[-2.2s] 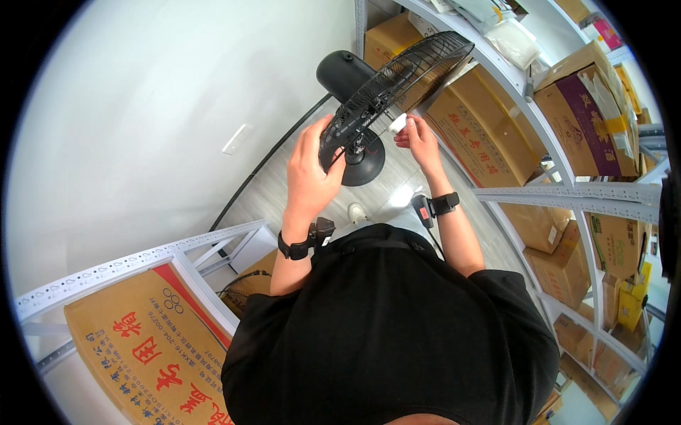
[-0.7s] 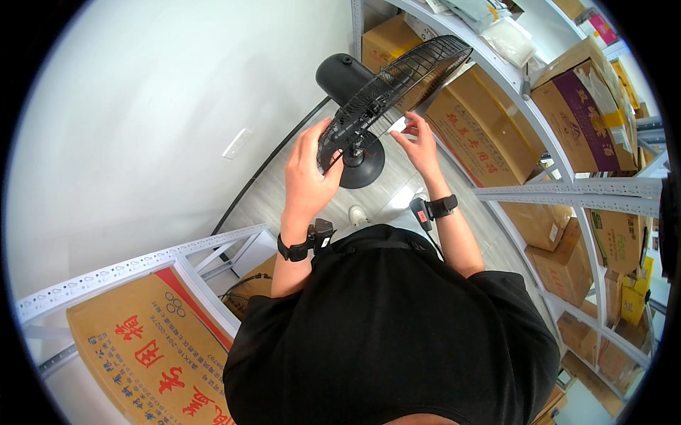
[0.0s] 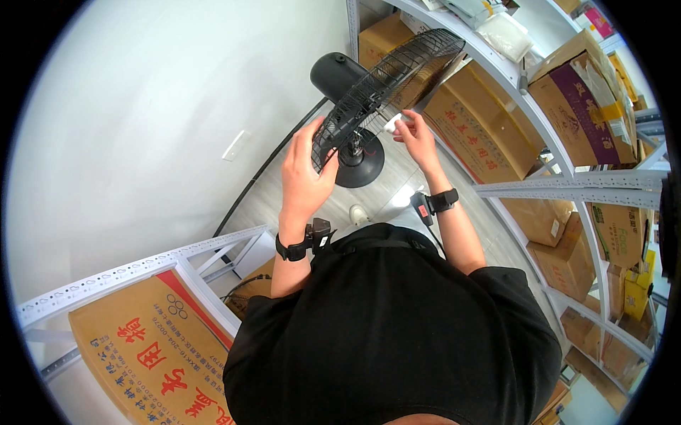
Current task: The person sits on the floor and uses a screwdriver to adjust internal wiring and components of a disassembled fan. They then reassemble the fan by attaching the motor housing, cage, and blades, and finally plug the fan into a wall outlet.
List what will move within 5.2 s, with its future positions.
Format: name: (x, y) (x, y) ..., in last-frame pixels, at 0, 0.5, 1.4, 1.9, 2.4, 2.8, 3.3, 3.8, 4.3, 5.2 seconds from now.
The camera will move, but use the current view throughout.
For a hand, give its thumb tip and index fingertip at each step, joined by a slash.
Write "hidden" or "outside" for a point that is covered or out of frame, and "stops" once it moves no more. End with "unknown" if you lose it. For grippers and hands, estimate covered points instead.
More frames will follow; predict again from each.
right hand: (396, 122)/(402, 112) (395, 125)/(403, 111) (395, 124)/(400, 116) (395, 126)/(405, 111) (395, 126)/(403, 113) (396, 126)/(402, 114) (397, 125)/(403, 113) (395, 126)/(403, 112) (394, 125)/(401, 114) (386, 132)/(401, 117)

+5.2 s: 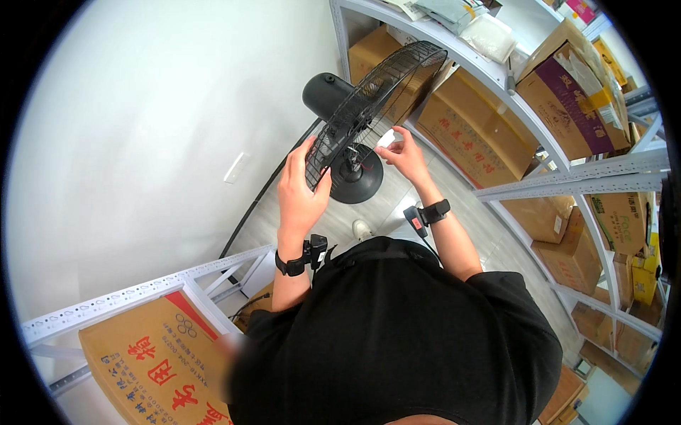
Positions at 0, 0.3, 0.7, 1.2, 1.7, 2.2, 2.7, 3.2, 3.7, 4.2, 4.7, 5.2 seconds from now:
right hand: (378, 146)/(392, 130) (382, 140)/(388, 133) (381, 135)/(391, 125) (389, 127)/(395, 125) (376, 135)/(390, 129) (372, 139)/(389, 123) (384, 126)/(393, 118) (377, 135)/(389, 126) (376, 137)/(388, 124) (382, 129)/(392, 121) (380, 136)/(385, 135) (394, 123)/(389, 127)

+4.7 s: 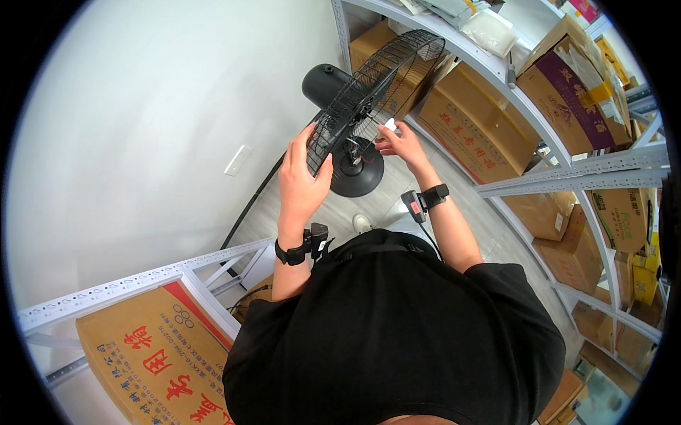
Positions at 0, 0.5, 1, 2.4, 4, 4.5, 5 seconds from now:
white plastic fan nut: (389, 125) (387, 129) (391, 125) (466, 95) (490, 58) stops
left hand: (327, 154)/(311, 127) (324, 154)/(309, 126) (327, 155)/(312, 126) (315, 157)/(295, 128) (321, 150)/(307, 126) (314, 155)/(306, 126) (301, 167)/(301, 134)
right hand: (379, 126)/(385, 126) (394, 114)/(388, 119) (380, 125)/(389, 120) (453, 95)/(464, 90) (364, 100)/(348, 126) stops

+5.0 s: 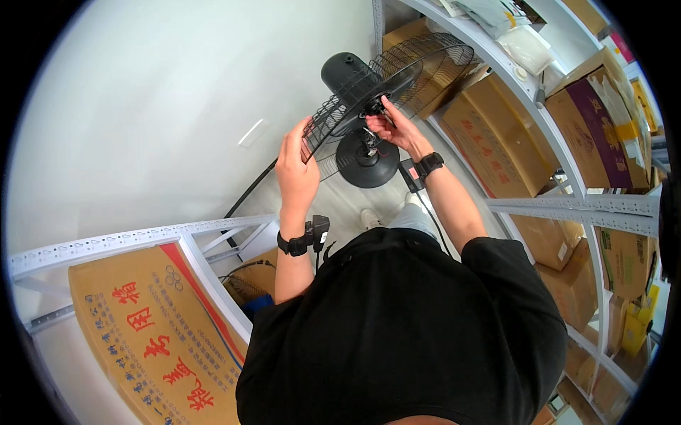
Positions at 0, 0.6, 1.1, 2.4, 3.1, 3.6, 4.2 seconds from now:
black wire fan guard: (379, 98) (377, 106) (371, 109) (374, 97) stops
left hand: (304, 152)/(307, 119) (292, 157)/(296, 133) (329, 189)/(308, 166) (312, 140)/(293, 105) (318, 142)/(304, 113) stops
right hand: (384, 96)/(367, 118) (384, 106)/(373, 125) (413, 123)/(400, 128) (390, 96)/(375, 113) (377, 108)/(396, 103) (391, 102)/(397, 95) (383, 113)/(390, 98)

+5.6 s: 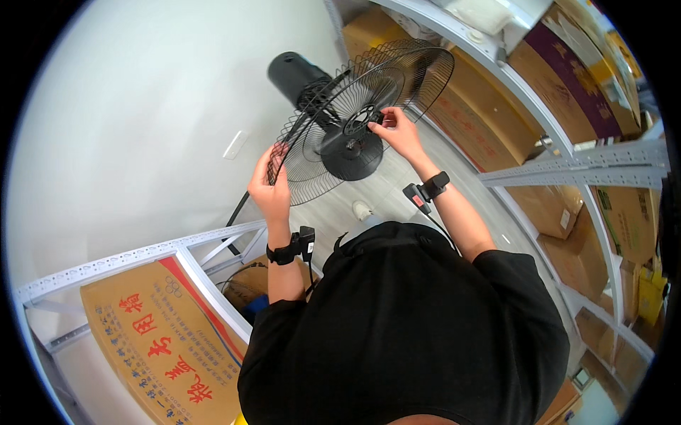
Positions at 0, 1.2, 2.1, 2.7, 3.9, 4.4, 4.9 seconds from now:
black wire fan guard: (360, 119) (447, 117) (471, 91) (485, 94) (481, 85) stops
black guard locking ring: (377, 118) (512, 159) (517, 123) stops
black fan motor on pedestal stand: (299, 81) (299, 81) (299, 81) (299, 81) (297, 76) (286, 85) (289, 98)
left hand: (279, 159)/(274, 144) (379, 120)/(384, 123) (379, 128)/(379, 128) (331, 168)/(327, 166) (279, 93)/(283, 97) (297, 91)/(273, 101) (314, 118)/(266, 99)
right hand: (370, 126)/(384, 113) (479, 186)/(480, 180) (488, 150)/(485, 147) (491, 136)/(488, 132) (340, 82)/(335, 89) (321, 96)/(317, 98) (318, 120)/(315, 120)

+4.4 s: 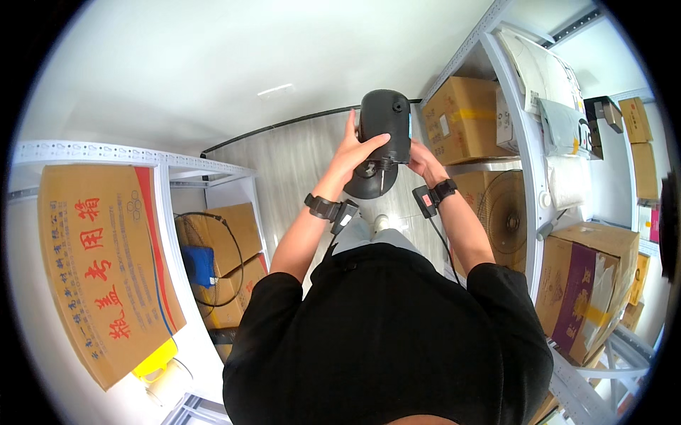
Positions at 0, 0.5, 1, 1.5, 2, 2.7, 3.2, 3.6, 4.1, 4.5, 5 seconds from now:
black fan motor on pedestal stand: (385, 126) (373, 142) (398, 155) (399, 161) (397, 158) (395, 158) (394, 158) (394, 158) (391, 158) (381, 149) (394, 157)
left hand: (387, 133)/(353, 109) (378, 167)/(353, 113) (391, 180)/(390, 122) (394, 182)/(393, 123) (390, 181)/(383, 123) (389, 181)/(378, 123) stops
right hand: (394, 136)/(388, 132) (373, 154)/(370, 149) (391, 161)/(382, 161) (398, 161)/(382, 170) (384, 155)/(381, 171) (381, 162)/(375, 176) (380, 163)/(376, 173) (387, 162)/(382, 167) (378, 162)/(377, 164) (384, 159)/(381, 165) (387, 158)/(381, 168)

